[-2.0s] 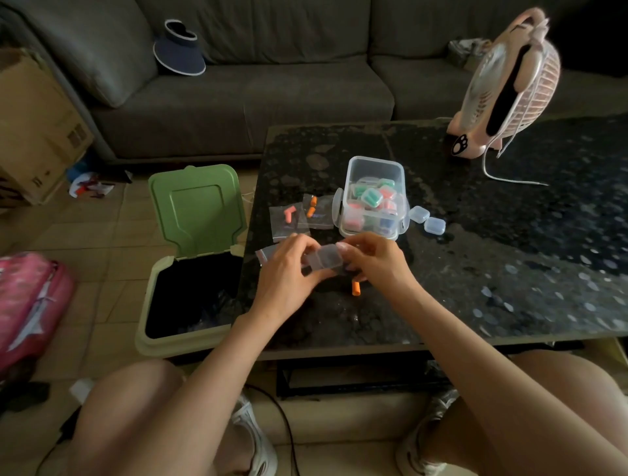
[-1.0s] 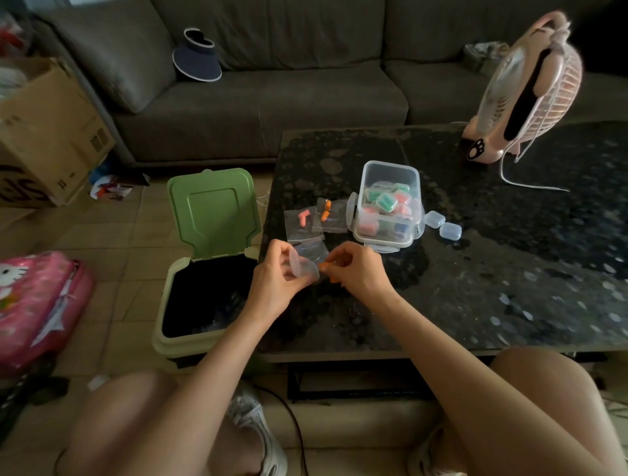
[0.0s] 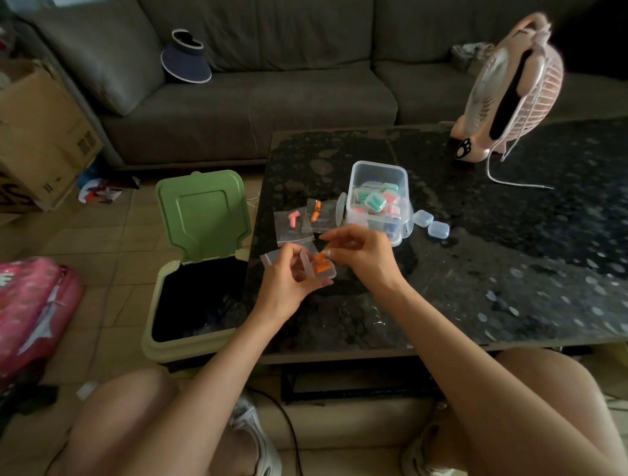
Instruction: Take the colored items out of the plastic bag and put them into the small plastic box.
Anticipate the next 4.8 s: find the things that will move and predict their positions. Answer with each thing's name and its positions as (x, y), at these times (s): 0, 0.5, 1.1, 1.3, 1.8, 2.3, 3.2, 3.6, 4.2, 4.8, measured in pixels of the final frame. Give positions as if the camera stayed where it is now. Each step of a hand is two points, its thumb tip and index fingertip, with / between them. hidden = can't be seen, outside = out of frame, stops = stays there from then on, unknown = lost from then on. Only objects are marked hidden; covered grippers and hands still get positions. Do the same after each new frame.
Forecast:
small clear plastic box: (318, 266) (312, 262) (315, 255) (329, 256) (372, 247) (359, 197) stops
small clear plastic box: (423, 218) (423, 218) (423, 218) (423, 218) (423, 218) (423, 218) (423, 218) (423, 218) (421, 228) (365, 271)
small clear plastic box: (439, 230) (439, 230) (439, 230) (439, 230) (439, 230) (439, 230) (439, 230) hidden hidden (383, 283)
small clear zip bag: (294, 249) (294, 249) (294, 249) (294, 249) (310, 255) (315, 241) hidden hidden hidden hidden
left hand: (332, 278)/(311, 258) (328, 270)/(306, 252) (331, 267)/(309, 241) (338, 266)/(331, 242) (314, 274)/(299, 254) (309, 259)/(309, 258) (199, 292)/(193, 289) (273, 230)/(269, 229) (333, 268)/(331, 264) (334, 285)/(333, 281)
right hand: (325, 252)/(324, 240) (321, 257)/(322, 244) (329, 251)/(326, 252) (332, 242)/(338, 243) (373, 243)/(375, 236) (384, 224)/(381, 216) (365, 249)/(359, 245) (425, 229)/(426, 220) (421, 243)/(415, 217) (390, 290)/(358, 259)

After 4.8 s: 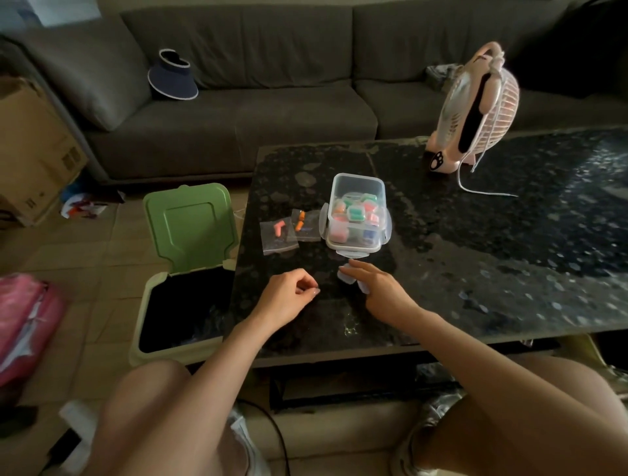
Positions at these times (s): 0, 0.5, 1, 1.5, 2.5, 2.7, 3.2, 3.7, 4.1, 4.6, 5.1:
small clear zip bag: (279, 236) (279, 236) (273, 234) (310, 270) (305, 283) (305, 284) (296, 291) (297, 290) (292, 289) (297, 290) (306, 294)
pink earplug: (280, 225) (280, 225) (275, 226) (282, 245) (301, 296) (301, 297) (293, 303) (294, 303) (285, 299) (287, 303) (301, 308)
pink earplug: (278, 232) (278, 232) (274, 234) (283, 252) (306, 302) (305, 302) (297, 309) (298, 310) (288, 305) (291, 309) (304, 315)
left hand: (318, 289)/(317, 285) (309, 277)/(308, 270) (281, 261)/(277, 246) (309, 274)/(305, 262) (303, 261)/(309, 261) (304, 263)/(306, 267) (312, 272)/(285, 275) (307, 265)/(292, 272) (305, 268)/(292, 271) (307, 272)/(288, 274) (316, 278)/(312, 267)
right hand: (370, 293)/(340, 265) (359, 283)/(346, 258) (362, 280)/(348, 260) (316, 277)/(311, 251) (319, 271)/(320, 258) (318, 269)/(315, 257) (311, 278)/(311, 266) (314, 278)/(318, 270) (313, 279)/(311, 273) (320, 275)/(320, 272) (319, 273)/(321, 271)

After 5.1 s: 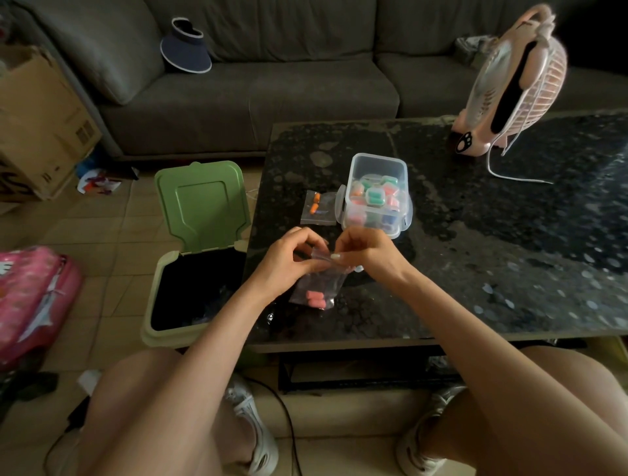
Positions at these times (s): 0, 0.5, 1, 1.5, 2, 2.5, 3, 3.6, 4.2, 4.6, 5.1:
small clear plastic box: (355, 260) (355, 260) (355, 260) (355, 260) (355, 260) (355, 260) (353, 261) (328, 248) (320, 252) (307, 252) (287, 256)
small clear zip bag: (320, 282) (318, 292) (316, 277) (317, 267) (316, 262) (301, 245) (287, 243) (289, 236) stops
pink earplug: (315, 295) (316, 307) (322, 287) (310, 275) (308, 277) (312, 280) stops
pink earplug: (317, 303) (319, 315) (333, 285) (330, 260) (323, 266) (316, 276) (350, 276) (350, 276) (350, 276) (351, 279) (336, 273)
left hand: (331, 265)/(327, 253) (321, 262)/(317, 266) (297, 254)/(293, 265) (298, 259)/(296, 271) (297, 259)/(296, 271) (293, 255)/(300, 259) (264, 241)/(262, 246) (335, 261)/(323, 240) (331, 263)/(320, 246) (325, 267)/(308, 248) (298, 258)/(275, 246)
right hand: (335, 260)/(337, 257) (322, 262)/(327, 275) (340, 270)/(334, 266) (339, 264)/(344, 261) (333, 255)/(338, 243) (339, 235)/(343, 241) (349, 264)/(345, 248) (328, 250)/(327, 224) (320, 255)/(320, 232) (342, 263)/(343, 252) (315, 281)/(314, 283)

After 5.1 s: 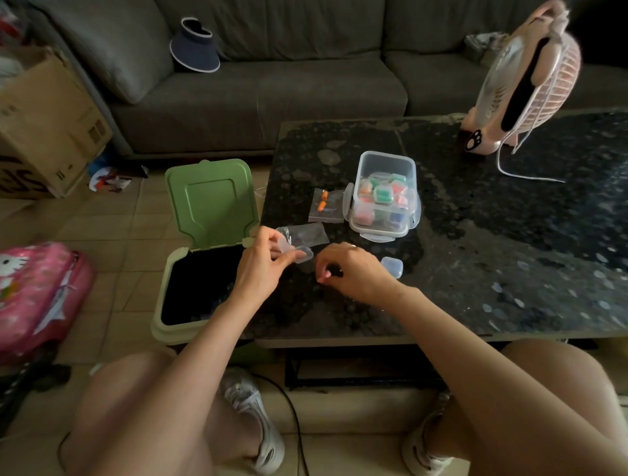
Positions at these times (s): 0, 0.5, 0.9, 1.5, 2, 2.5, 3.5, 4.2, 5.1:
small clear plastic box: (296, 252) (306, 261) (314, 258) (315, 253) (316, 256) (318, 252) (366, 180) stops
small clear zip bag: (303, 235) (303, 235) (303, 235) (303, 235) (303, 235) (303, 235) (319, 229) (196, 252) hidden
pink earplug: (323, 277) (312, 251) (316, 246) (318, 254) hidden hidden hidden hidden hidden
pink earplug: (345, 270) (329, 264) (316, 258) (322, 259) hidden hidden hidden hidden hidden
left hand: (308, 254)/(284, 243) (312, 271)/(296, 248) (323, 267)/(307, 245) (327, 263)/(307, 242) (328, 273)/(315, 247) (333, 267)/(323, 242) (306, 235)/(304, 231) (194, 259)/(194, 265) (324, 218)/(321, 210)
right hand: (323, 278)/(322, 279) (310, 256)/(311, 249) (317, 245)/(315, 239) (322, 246)/(325, 240) (320, 260)/(326, 255) (326, 237)/(329, 239) (387, 177)/(391, 174) (360, 252)/(356, 246) (356, 249)/(351, 241)

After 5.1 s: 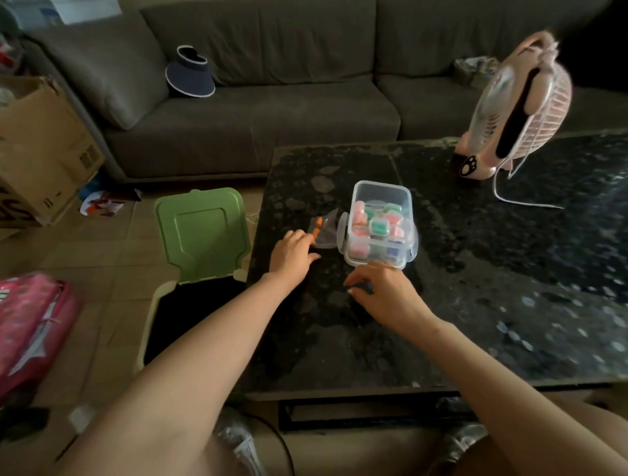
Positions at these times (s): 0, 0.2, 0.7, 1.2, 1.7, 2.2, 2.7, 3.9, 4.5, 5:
small clear zip bag: (325, 230) (326, 231) (331, 266) (338, 303) (327, 321) (325, 315) (334, 317) (330, 291) stops
orange earplug: (319, 223) (318, 223) (319, 269) (325, 307) (315, 322) (315, 318) (329, 320) (328, 291) (312, 300) (319, 303)
orange earplug: (315, 233) (315, 233) (318, 275) (330, 312) (325, 332) (323, 329) (337, 327) (341, 285) (319, 304) (326, 309)
left hand: (316, 251)/(313, 242) (308, 239)/(308, 240) (317, 274)/(316, 272) (328, 291)/(332, 288) (340, 290)/(315, 298) (337, 290)/(327, 286) (332, 295)/(332, 287) (303, 285)/(304, 294) (309, 288)/(311, 299) (319, 289)/(319, 301)
right hand: (349, 289)/(344, 280) (350, 285)/(343, 278) (343, 285)/(336, 260) (338, 291)/(338, 286) (327, 298)/(329, 281) (336, 292)/(336, 286) (335, 297)/(332, 286) (368, 288)/(349, 276) (346, 280)/(339, 270) (339, 279)/(335, 277)

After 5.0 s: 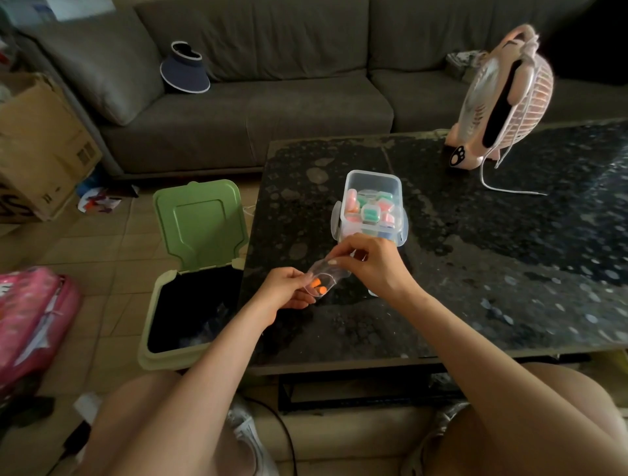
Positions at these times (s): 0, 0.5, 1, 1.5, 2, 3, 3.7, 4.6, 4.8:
small clear plastic box: (377, 290) (377, 290) (374, 286) (372, 284) (360, 280) (310, 265) (302, 270) (283, 273) (286, 274)
small clear zip bag: (324, 275) (323, 261) (244, 247) (219, 300) (221, 256) (296, 251) stops
orange earplug: (315, 283) (313, 283) (311, 282) (311, 282) (311, 282) hidden hidden (309, 282) (306, 264)
orange earplug: (322, 290) (326, 283) (326, 283) (326, 283) (326, 283) hidden hidden hidden (318, 265)
left hand: (314, 271)/(315, 282) (310, 259)/(312, 268) (214, 257)/(203, 248) (199, 296)/(203, 296) (208, 259)/(201, 255) (318, 285)/(308, 254) (315, 282)/(300, 264) (292, 283)/(273, 262) (295, 288)/(277, 263)
right hand: (333, 259)/(330, 257) (339, 244)/(332, 232) (366, 285)/(360, 265) (372, 286)/(364, 274) (354, 280)/(347, 264) (308, 276)/(307, 254) (301, 268)/(300, 260) (309, 282)/(312, 273) (306, 263)/(311, 259)

